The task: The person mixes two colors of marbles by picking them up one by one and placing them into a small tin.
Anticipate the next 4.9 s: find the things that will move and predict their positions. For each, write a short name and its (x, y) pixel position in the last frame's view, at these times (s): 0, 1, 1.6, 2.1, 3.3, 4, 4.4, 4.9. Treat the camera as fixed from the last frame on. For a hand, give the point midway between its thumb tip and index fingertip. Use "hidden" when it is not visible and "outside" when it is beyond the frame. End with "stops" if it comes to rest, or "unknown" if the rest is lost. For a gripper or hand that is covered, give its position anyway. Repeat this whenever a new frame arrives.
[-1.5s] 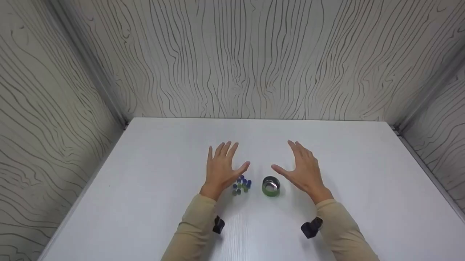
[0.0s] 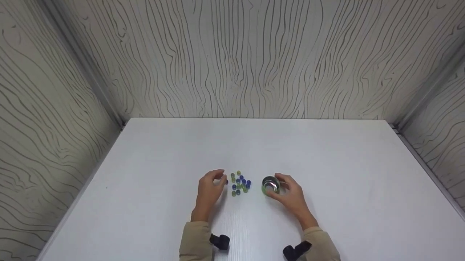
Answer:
blue glass marble: (226, 182) (226, 182) (226, 182) (226, 182) (226, 181) (226, 180) (230, 178) (241, 176)
left hand: (231, 180) (230, 181) (229, 183) (230, 185) (231, 188) (233, 187) (235, 186) (244, 184)

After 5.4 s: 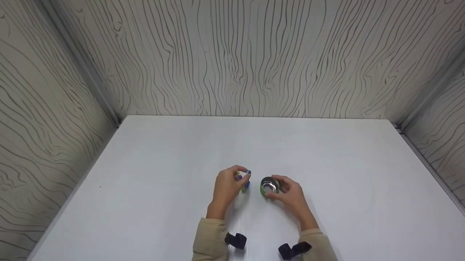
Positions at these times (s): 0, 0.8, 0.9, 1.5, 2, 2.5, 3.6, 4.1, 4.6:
blue glass marble: (249, 172) (253, 179) (255, 181) (259, 186) (261, 188) stops
left hand: (254, 180) (258, 187) (259, 188) (263, 192) (264, 193) (259, 189) (242, 186) (236, 195) (236, 200)

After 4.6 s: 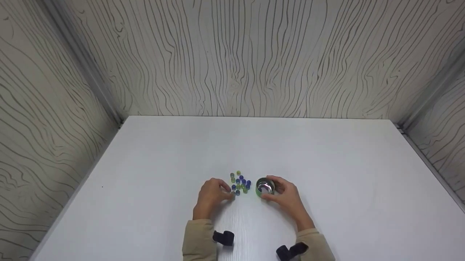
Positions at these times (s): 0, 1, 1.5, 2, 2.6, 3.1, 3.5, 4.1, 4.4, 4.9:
green glass marble: (233, 194) (233, 193) (236, 192) (243, 193) (252, 188) (257, 186) (260, 186) (261, 185) (261, 186) hidden
left hand: (237, 200) (237, 200) (240, 201) (248, 201) (256, 195) (262, 192) stops

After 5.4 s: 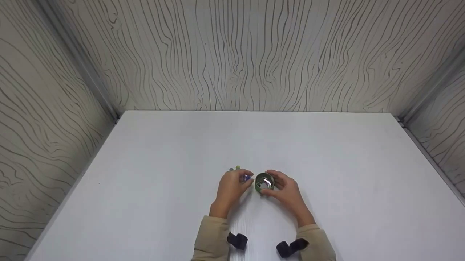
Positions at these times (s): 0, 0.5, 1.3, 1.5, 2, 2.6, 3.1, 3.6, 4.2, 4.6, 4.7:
blue glass marble: (237, 188) (237, 188) (237, 188) (237, 188) (237, 186) (237, 187) (238, 186) (239, 185) (241, 182) (244, 181) (245, 180)
left hand: (258, 184) (250, 183) (242, 190) (243, 193) (244, 194) (243, 194) (243, 194) (244, 193) (246, 191) (250, 190) (252, 190)

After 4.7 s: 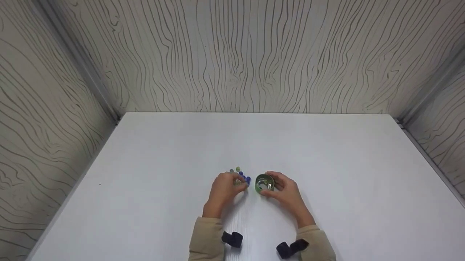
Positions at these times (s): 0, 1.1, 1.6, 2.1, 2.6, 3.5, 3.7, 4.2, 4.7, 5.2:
blue glass marble: (246, 181) (256, 183) (258, 184) (259, 185) hidden hidden hidden hidden hidden hidden
left hand: (252, 191) (261, 190) (263, 190) (264, 191) (262, 190) (257, 187) (254, 186) (251, 189) (251, 192) (250, 193)

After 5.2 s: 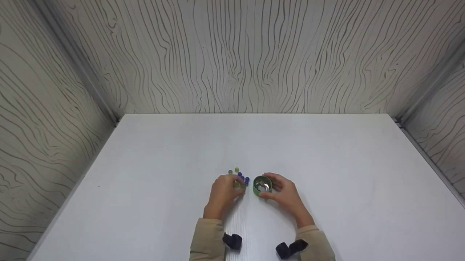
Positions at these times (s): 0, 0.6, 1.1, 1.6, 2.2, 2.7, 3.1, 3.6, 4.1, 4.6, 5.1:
green glass marble: (243, 188) (243, 188) (243, 188) (244, 189) (244, 189) (244, 189) (245, 188) (247, 186) (251, 186) (255, 185) (258, 185)
left hand: (249, 193) (249, 194) (249, 196) (250, 197) (249, 196) (249, 195) (250, 194) (252, 193) (256, 192) (259, 191) (262, 191)

